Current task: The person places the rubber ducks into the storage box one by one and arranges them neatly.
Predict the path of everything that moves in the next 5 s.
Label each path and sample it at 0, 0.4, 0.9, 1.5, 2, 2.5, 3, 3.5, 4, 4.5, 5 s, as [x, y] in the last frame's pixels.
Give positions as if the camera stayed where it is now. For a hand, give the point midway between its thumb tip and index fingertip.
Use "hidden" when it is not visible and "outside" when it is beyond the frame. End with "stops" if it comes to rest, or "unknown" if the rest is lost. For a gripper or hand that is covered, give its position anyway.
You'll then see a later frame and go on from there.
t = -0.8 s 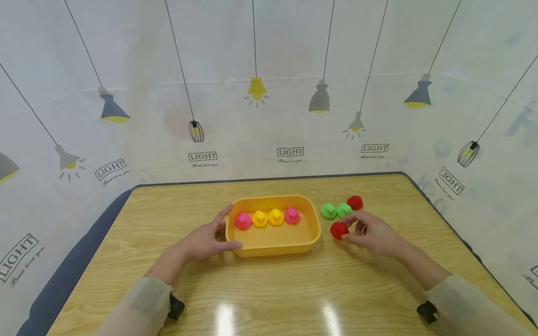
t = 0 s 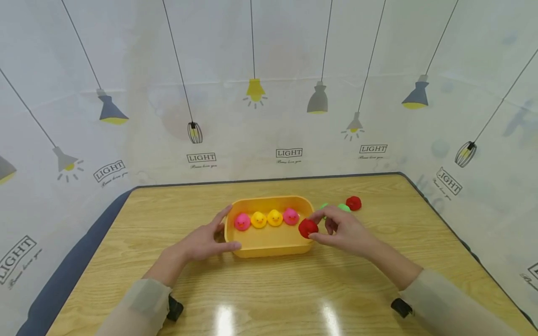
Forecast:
red rubber duck: [308, 228] [289, 229] [264, 224] [243, 226] [245, 235] stops
right hand: [308, 228] [290, 227] [266, 223] [244, 225] [245, 230] [247, 234] [247, 233] [246, 229] [272, 223] [316, 221] [351, 219]

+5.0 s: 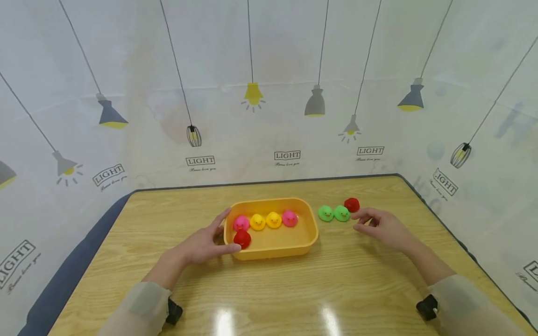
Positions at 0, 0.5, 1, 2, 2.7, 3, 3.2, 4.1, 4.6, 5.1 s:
red rubber duck: [351, 204] [351, 204] [351, 204] [355, 205] [344, 204] [329, 207] [317, 212] [282, 227] [270, 229] [259, 232]
right hand: [349, 220] [352, 207] [348, 199] [351, 201] [341, 203] [327, 207] [316, 212] [282, 224] [270, 227] [259, 229]

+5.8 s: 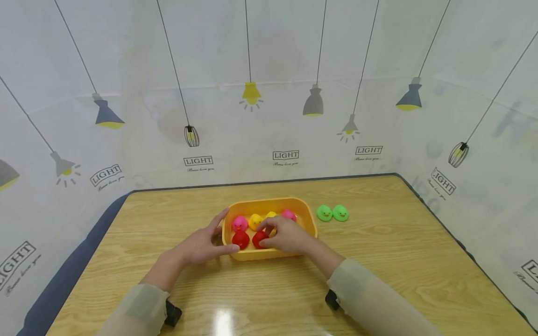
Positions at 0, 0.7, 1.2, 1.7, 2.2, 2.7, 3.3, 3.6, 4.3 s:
right hand: [259, 234] [260, 234] [260, 234] [259, 229] [280, 219] [321, 214] [345, 215] [349, 212] [346, 210]

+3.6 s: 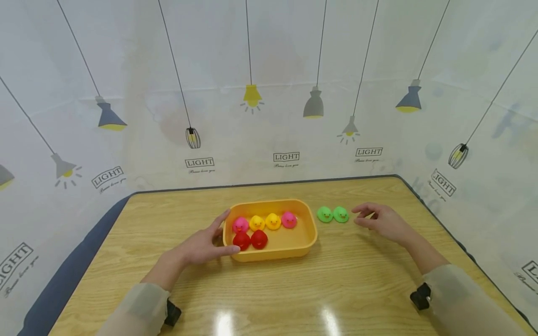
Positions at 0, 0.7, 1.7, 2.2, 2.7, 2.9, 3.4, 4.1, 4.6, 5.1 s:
green rubber duck: [341, 215] [341, 215] [340, 214] [345, 213] [327, 210] [311, 213] [291, 217] [278, 222] [276, 233] [277, 237]
right hand: [350, 213] [347, 211] [338, 211] [343, 208] [326, 209] [313, 212] [294, 217] [279, 221] [278, 230] [278, 233]

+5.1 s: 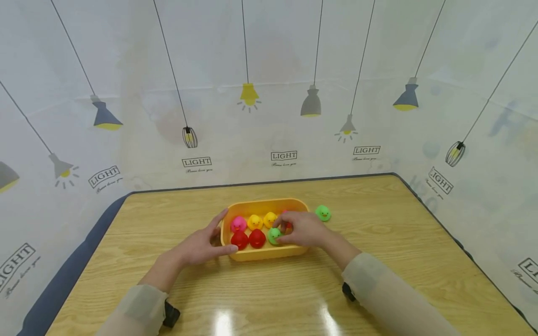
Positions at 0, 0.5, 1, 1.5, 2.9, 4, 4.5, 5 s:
right hand: [276, 232] [276, 232] [276, 231] [276, 228] [337, 221] [334, 212] [323, 210] [321, 210]

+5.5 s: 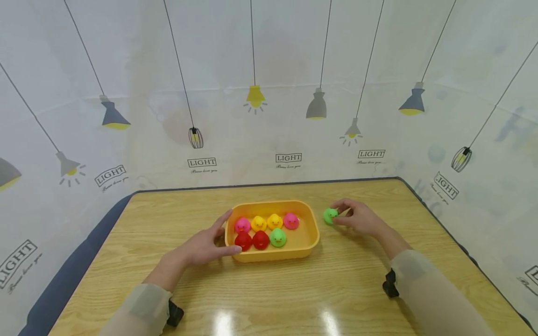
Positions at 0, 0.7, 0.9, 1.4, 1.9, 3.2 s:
green rubber duck: [330, 216] [329, 213] [322, 214] [310, 220] [299, 226] [295, 237]
right hand: [329, 212] [329, 211] [324, 213] [311, 218] [301, 224] [298, 233]

